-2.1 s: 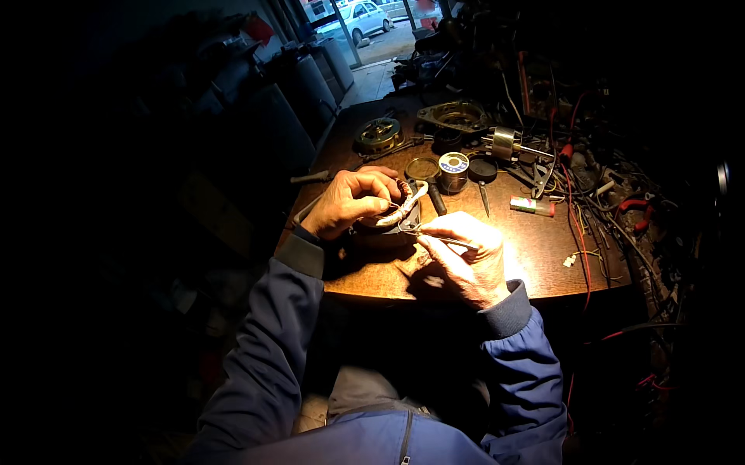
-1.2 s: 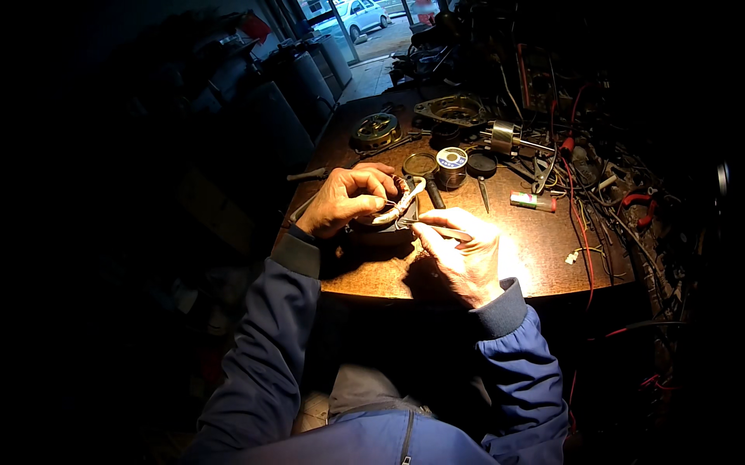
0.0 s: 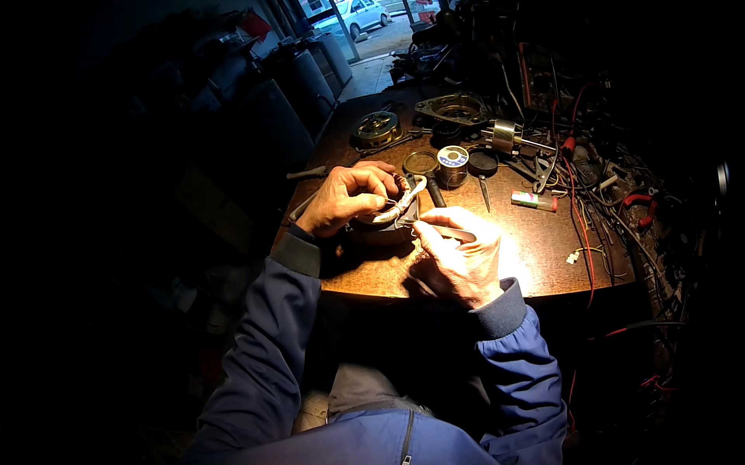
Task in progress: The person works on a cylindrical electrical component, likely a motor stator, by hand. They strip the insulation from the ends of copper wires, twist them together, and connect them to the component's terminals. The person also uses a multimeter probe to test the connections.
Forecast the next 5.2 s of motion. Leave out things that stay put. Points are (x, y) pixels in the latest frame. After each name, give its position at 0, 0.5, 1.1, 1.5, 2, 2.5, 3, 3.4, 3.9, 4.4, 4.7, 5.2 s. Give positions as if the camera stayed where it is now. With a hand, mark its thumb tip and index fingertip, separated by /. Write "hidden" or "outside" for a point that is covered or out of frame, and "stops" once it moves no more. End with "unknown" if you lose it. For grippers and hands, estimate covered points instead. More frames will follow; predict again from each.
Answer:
metal tweezers: (445, 231) (441, 233) (441, 233) (441, 231) (413, 233) (424, 238) (427, 235) (434, 235) (434, 233) (425, 231) (410, 241) (404, 231)
right hand: (419, 228)/(423, 219) (415, 231)/(418, 222) (416, 232)/(420, 221) (416, 232)/(419, 222) (410, 242)/(409, 231) (410, 234)/(408, 221) (412, 236)/(414, 224) (418, 237)/(419, 223) (418, 234)/(417, 220) (412, 228)/(410, 219) (408, 242)/(405, 225) (407, 247)/(399, 231)

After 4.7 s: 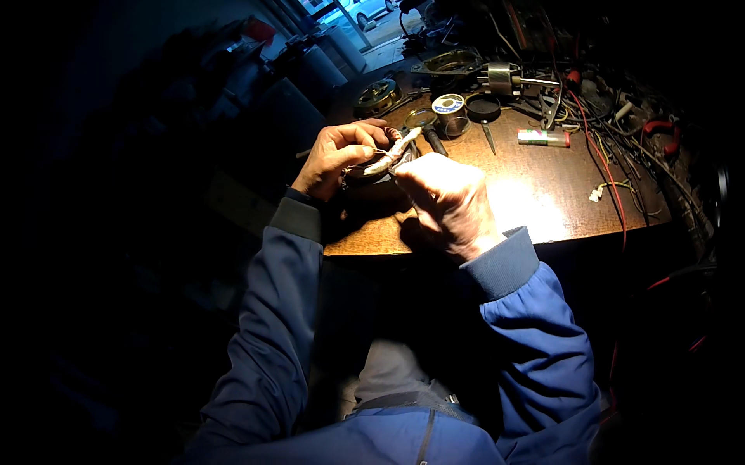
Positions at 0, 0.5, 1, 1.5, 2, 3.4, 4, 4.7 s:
metal tweezers: (407, 192) (402, 182) (403, 184) (402, 187) (411, 198) (444, 110) (431, 147) (439, 141)
copper-wound motor stator: (377, 163) (388, 163) (388, 163) (391, 163) (392, 163) (383, 157) (398, 164) (391, 161)
thin white lacing string: (382, 152) (394, 154) (398, 160) (399, 165) (400, 164) hidden hidden hidden
left hand: (368, 156)/(369, 159) (381, 161)/(380, 161) (384, 168)/(388, 164) (386, 169)/(386, 169) (390, 168)/(387, 169) (382, 167)/(386, 159) (392, 172)/(402, 166) (388, 166)/(384, 167)
right hand: (407, 194)/(398, 174) (408, 200)/(395, 182) (411, 202)/(393, 185) (413, 208)/(395, 192) (429, 223)/(413, 203) (442, 78)/(449, 107) (405, 176)/(401, 163) (415, 165)/(412, 163)

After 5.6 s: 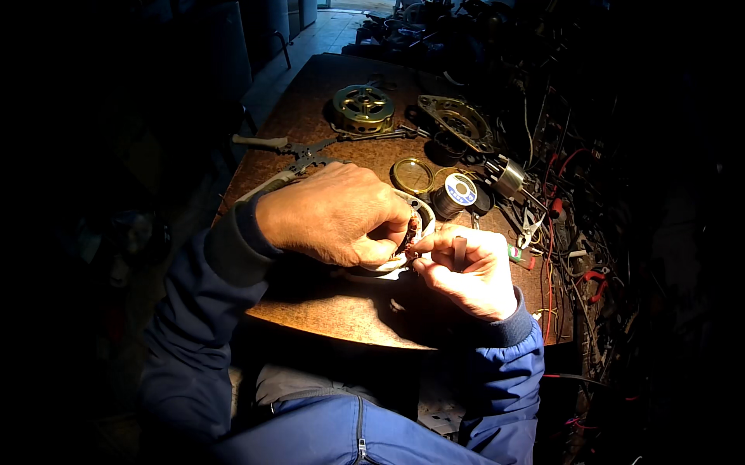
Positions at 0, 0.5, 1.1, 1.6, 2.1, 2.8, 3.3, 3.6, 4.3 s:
metal tweezers: (459, 252) (461, 249) (454, 240) (458, 239) stops
left hand: (390, 249)/(379, 244) (392, 249)/(379, 243) (391, 250)/(378, 241) (392, 250)/(379, 242) (393, 250)/(407, 238) (391, 239)/(407, 220) (390, 240)/(408, 221) (410, 249)/(415, 233) (402, 259)/(423, 242)
right hand: (420, 266)/(413, 249) (425, 262)/(420, 252) (426, 274)/(424, 268) (425, 272)/(425, 264) (425, 269)/(423, 263) (425, 265)/(425, 264) (429, 258)/(425, 262) (429, 251)/(422, 257) (418, 252)/(418, 250)

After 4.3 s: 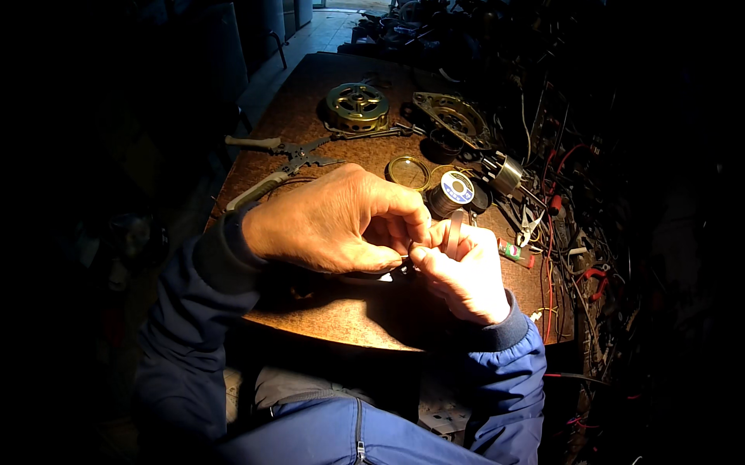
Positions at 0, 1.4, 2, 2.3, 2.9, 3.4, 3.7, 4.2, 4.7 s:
metal tweezers: (454, 234) (449, 253) (441, 260) (434, 262) (449, 254) (459, 247) (450, 264) (444, 287) (444, 302)
thin white lacing string: hidden (403, 256) (405, 255) (405, 255) (406, 255) (414, 258) (408, 260) (406, 278) (399, 277)
left hand: (397, 261)/(418, 243) (407, 252)/(408, 237) (402, 253)/(412, 233) (399, 253)/(413, 233) (398, 252)/(414, 237) (397, 257)/(407, 250) (397, 260)/(406, 251) (392, 262)/(400, 253) (388, 273)/(396, 257)
right hand: (414, 252)/(414, 251) (413, 264)/(406, 253) (410, 266)/(408, 256) (405, 267)/(408, 255) (409, 266)/(412, 260) (415, 265)/(420, 256) (416, 274)/(421, 269) (418, 297)/(421, 285) (398, 292)/(407, 287)

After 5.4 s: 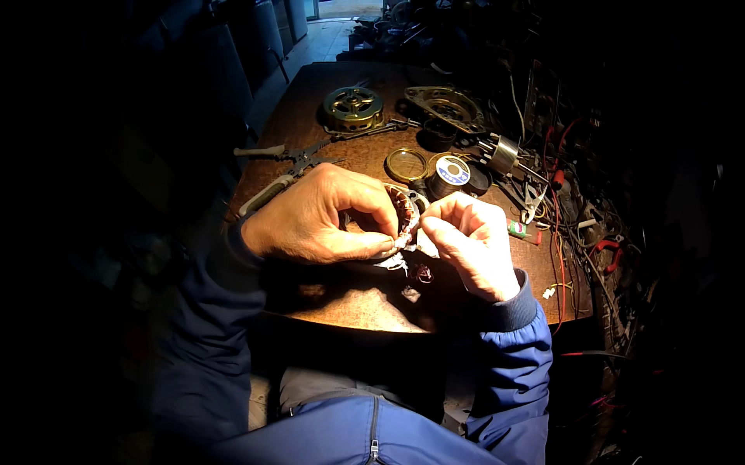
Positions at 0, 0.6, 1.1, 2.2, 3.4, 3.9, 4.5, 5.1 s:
metal tweezers: (430, 279) (421, 281) (420, 322) (392, 324) (391, 314) (388, 317) (392, 317) (388, 326)
thin white lacing string: (410, 231) (397, 256) (392, 274) (383, 281) (381, 277) (379, 280) (380, 279) (374, 287)
left hand: (385, 247)/(389, 239) (392, 222)/(390, 217) (393, 220)/(390, 216) (386, 249)/(393, 244) (377, 274)/(370, 265) (376, 264)/(376, 257) (373, 240)/(378, 229) (375, 245)/(382, 234)
right hand: (425, 224)/(424, 224) (403, 267)/(410, 258) (398, 318)/(391, 302) (388, 314)/(389, 310) (387, 307)/(390, 302) (382, 313)/(387, 306) (383, 313)/(386, 308) (383, 326)/(385, 320)

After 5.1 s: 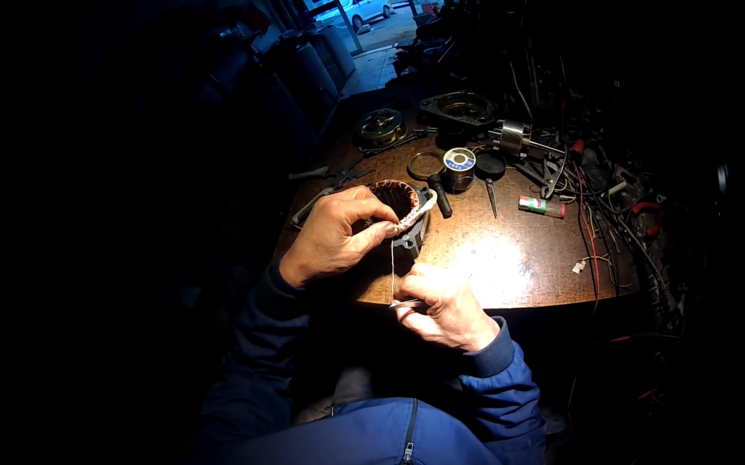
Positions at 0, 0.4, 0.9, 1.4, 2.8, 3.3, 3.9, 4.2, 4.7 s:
metal tweezers: (409, 303) (410, 301) (413, 300) (410, 299) (419, 219) hidden hidden hidden hidden
copper-wound motor stator: (395, 216) (394, 217) (394, 217) (394, 216) (395, 215) (384, 226) (384, 227) (392, 223) (392, 217)
thin white lacing string: (392, 266) (396, 266) (399, 264) (397, 262) (392, 217) (392, 214) (393, 203) (411, 202) (372, 212)
left hand: (390, 230)/(395, 220) (387, 231)/(392, 221) (389, 237)/(395, 223) (388, 229)/(385, 223) (388, 221)/(389, 196) (391, 226)/(400, 205) (392, 217)/(394, 207) (387, 208)/(389, 203) (352, 174)/(367, 163)
right hand: (404, 304)/(404, 297) (405, 302)/(405, 295) (405, 300)/(405, 291) (401, 301)/(404, 290) (407, 223)/(401, 215) (408, 211)/(401, 205) (397, 200)/(391, 190) (435, 176)/(430, 170) (436, 214)/(434, 191)

